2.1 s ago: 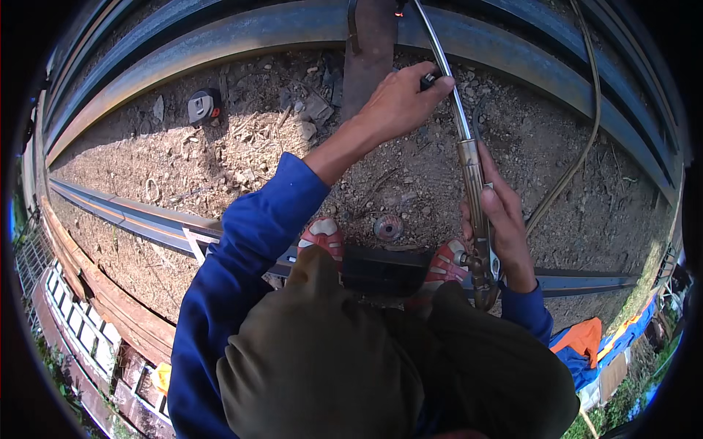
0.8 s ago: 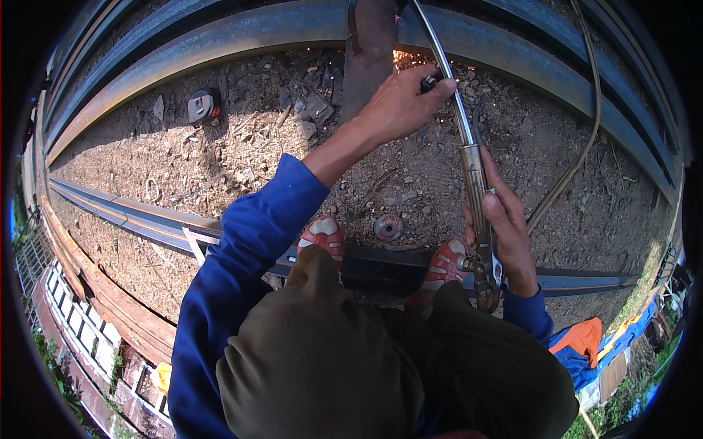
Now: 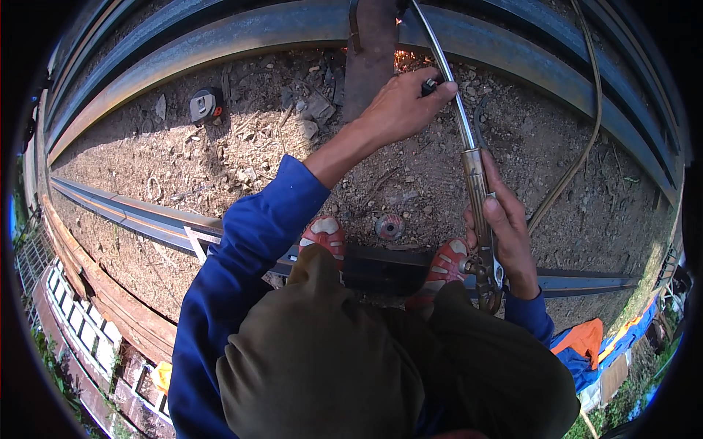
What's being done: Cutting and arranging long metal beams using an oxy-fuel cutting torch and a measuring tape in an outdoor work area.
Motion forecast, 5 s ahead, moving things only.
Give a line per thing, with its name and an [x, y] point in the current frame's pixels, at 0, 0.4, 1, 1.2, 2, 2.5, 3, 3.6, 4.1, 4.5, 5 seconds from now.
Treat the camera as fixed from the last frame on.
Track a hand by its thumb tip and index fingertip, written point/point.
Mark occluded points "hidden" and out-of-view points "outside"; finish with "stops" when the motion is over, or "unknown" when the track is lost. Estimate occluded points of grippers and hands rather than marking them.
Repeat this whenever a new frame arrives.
oxy-fuel cutting torch with hose: [471, 156] [471, 158] [472, 161] [472, 162] [472, 166] [472, 169] [473, 171] [472, 175] stops
small purple lighter: [431, 86] [431, 88] [430, 91] [430, 92] [430, 97] [431, 100] [431, 101] [431, 104] stops
left hand: [455, 88]/[440, 90] [456, 91]/[441, 91] [458, 94]/[440, 94] [459, 96]/[440, 96] [461, 100]/[442, 98] [460, 102]/[441, 103] [459, 104]/[440, 106] stops
right hand: [489, 194]/[483, 157] [489, 197]/[482, 159] [489, 201]/[483, 162] [489, 201]/[482, 162] [490, 206]/[483, 168] [490, 212]/[484, 170] [490, 211]/[484, 172] [490, 215]/[484, 175] [489, 218]/[485, 177] [491, 219]/[485, 178] [496, 224]/[488, 178]

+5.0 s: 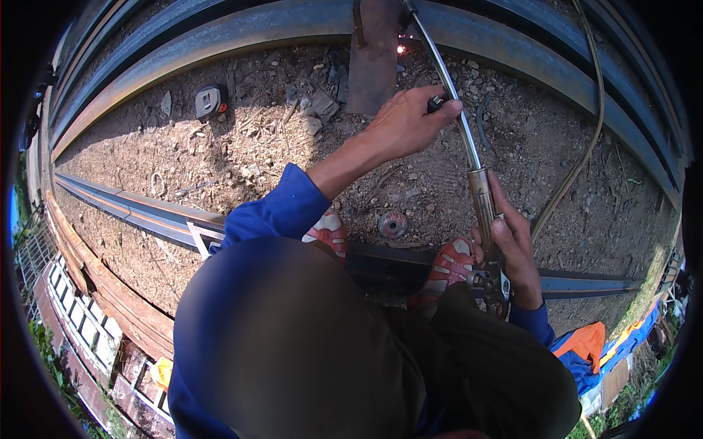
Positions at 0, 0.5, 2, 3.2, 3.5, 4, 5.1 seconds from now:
oxy-fuel cutting torch with hose: [478, 175] [476, 172] [476, 172] [477, 175] [475, 176] [477, 179] [515, 175]
small purple lighter: [436, 103] [433, 95] [434, 94] [435, 96] [432, 97] [435, 100] [440, 248]
left hand: [462, 105]/[442, 108] [460, 97]/[441, 98] [463, 97]/[439, 98] [464, 100]/[440, 96] [462, 101]/[439, 98] [463, 107]/[439, 99] [450, 263]/[445, 251]
right hand: [498, 219]/[490, 174] [491, 218]/[489, 173] [490, 218]/[487, 175] [490, 220]/[488, 175] [488, 221]/[487, 177] [491, 225]/[488, 182] [501, 251]/[511, 176]

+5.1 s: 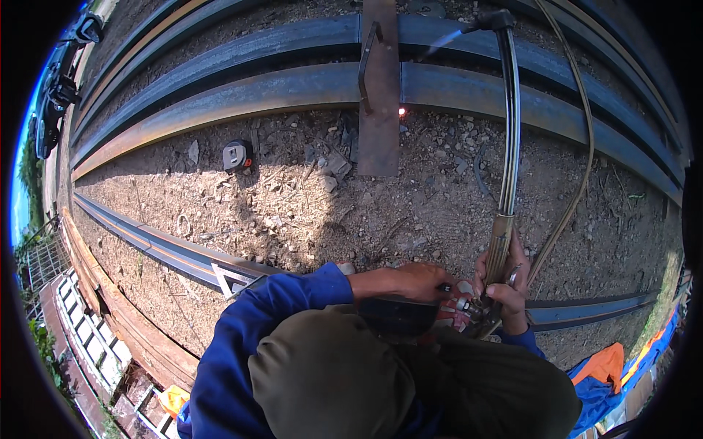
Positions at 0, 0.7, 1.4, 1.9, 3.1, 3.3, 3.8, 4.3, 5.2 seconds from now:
oxy-fuel cutting torch with hose: [504, 217] [505, 217] [492, 220] [498, 214] [525, 220] [526, 216] [524, 192] [517, 183] [500, 188]
rusty steel guide plate with handle: [379, 88] [379, 88] [379, 88] [379, 88] [363, 94] [310, 146] [265, 213] [281, 234] [272, 231]
small purple lighter: [445, 289] [440, 294] [440, 293] hidden [326, 74] [274, 137] hidden hidden hidden
left hand: [454, 301]/[450, 292] [445, 304]/[447, 295] [438, 306]/[448, 293] [436, 301]/[443, 291] [345, 68]/[347, 83] [290, 125]/[293, 141] [238, 216]/[246, 232] [256, 236]/[257, 241] [248, 234]/[249, 251]
right hand: [494, 285]/[503, 218] [493, 284]/[503, 216] [483, 287]/[490, 217] [489, 281]/[494, 212] [504, 287]/[516, 215] [508, 282]/[517, 214] [505, 263]/[515, 205] [498, 248]/[500, 212] [493, 257]/[499, 193]

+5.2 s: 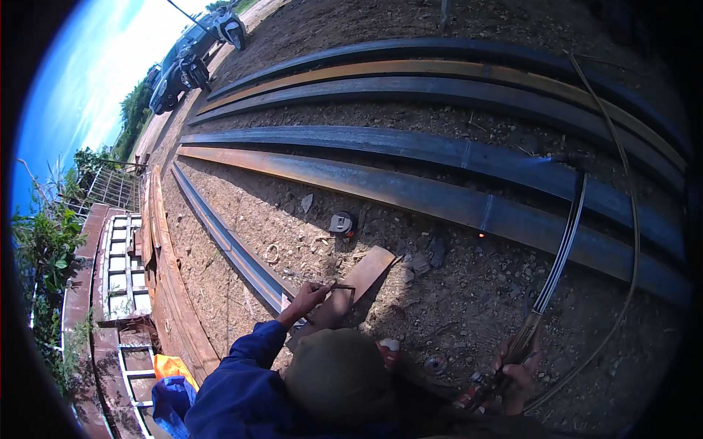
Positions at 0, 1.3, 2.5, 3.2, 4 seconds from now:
oxy-fuel cutting torch with hose: [535, 315] [542, 320] [534, 314] [597, 276] hidden
rusty steel guide plate with handle: [346, 294] [353, 289] [354, 289] [349, 296] [328, 296]
left hand: [331, 286]/[324, 299] [323, 283]/[317, 298] [319, 277]/[313, 294] [323, 285]/[315, 299] [315, 302]/[304, 318]
right hand: [510, 366]/[535, 320] [513, 370]/[540, 319] [509, 365]/[532, 314] [569, 329]/[584, 287] unknown

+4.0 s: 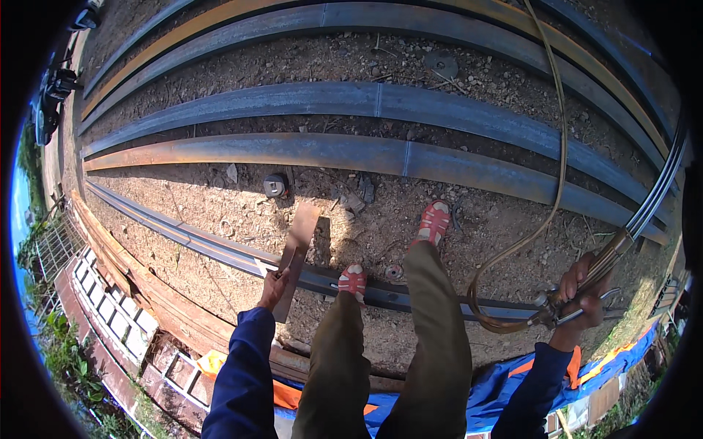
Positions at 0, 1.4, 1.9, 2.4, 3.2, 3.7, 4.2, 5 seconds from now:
oxy-fuel cutting torch with hose: [624, 237] hidden hidden hidden hidden outside outside hidden
rusty steel guide plate with handle: [294, 259] [212, 178] [225, 125] [256, 63] [350, 9] [315, 11] outside outside
left hand: [288, 268]/[286, 282] [199, 193]/[202, 220] [212, 143]/[215, 166] [241, 72]/[233, 98] [331, 14]/[325, 33] [299, 16]/[291, 32] outside outside

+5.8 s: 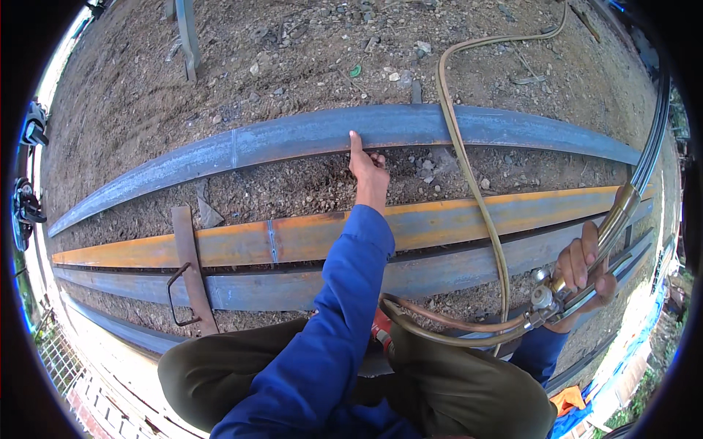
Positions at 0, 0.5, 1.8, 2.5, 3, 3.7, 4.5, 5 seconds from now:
oxy-fuel cutting torch with hose: [629, 194] [624, 286] [623, 239] [620, 250] [623, 219] [621, 227] [631, 223] [612, 197]
small purple lighter: [377, 160] hidden hidden [451, 264] stops
long blue-grey steel beam: [351, 126] [387, 122] [353, 129] [378, 119] [379, 125] [373, 130] [345, 126] [344, 127]
left hand: [348, 132]/[361, 144] [337, 126]/[339, 128] [442, 269]/[449, 252] [318, 125]/[321, 126] [325, 130]/[325, 133] [317, 136]/[319, 137] [334, 133]/[324, 126] [346, 109]/[328, 140]
right hand: [599, 281]/[611, 193] [585, 347]/[608, 288] [593, 297]/[609, 232] [588, 316]/[606, 246] [592, 293]/[609, 217] [586, 310]/[607, 220] [602, 281]/[611, 218] [590, 251]/[593, 192]

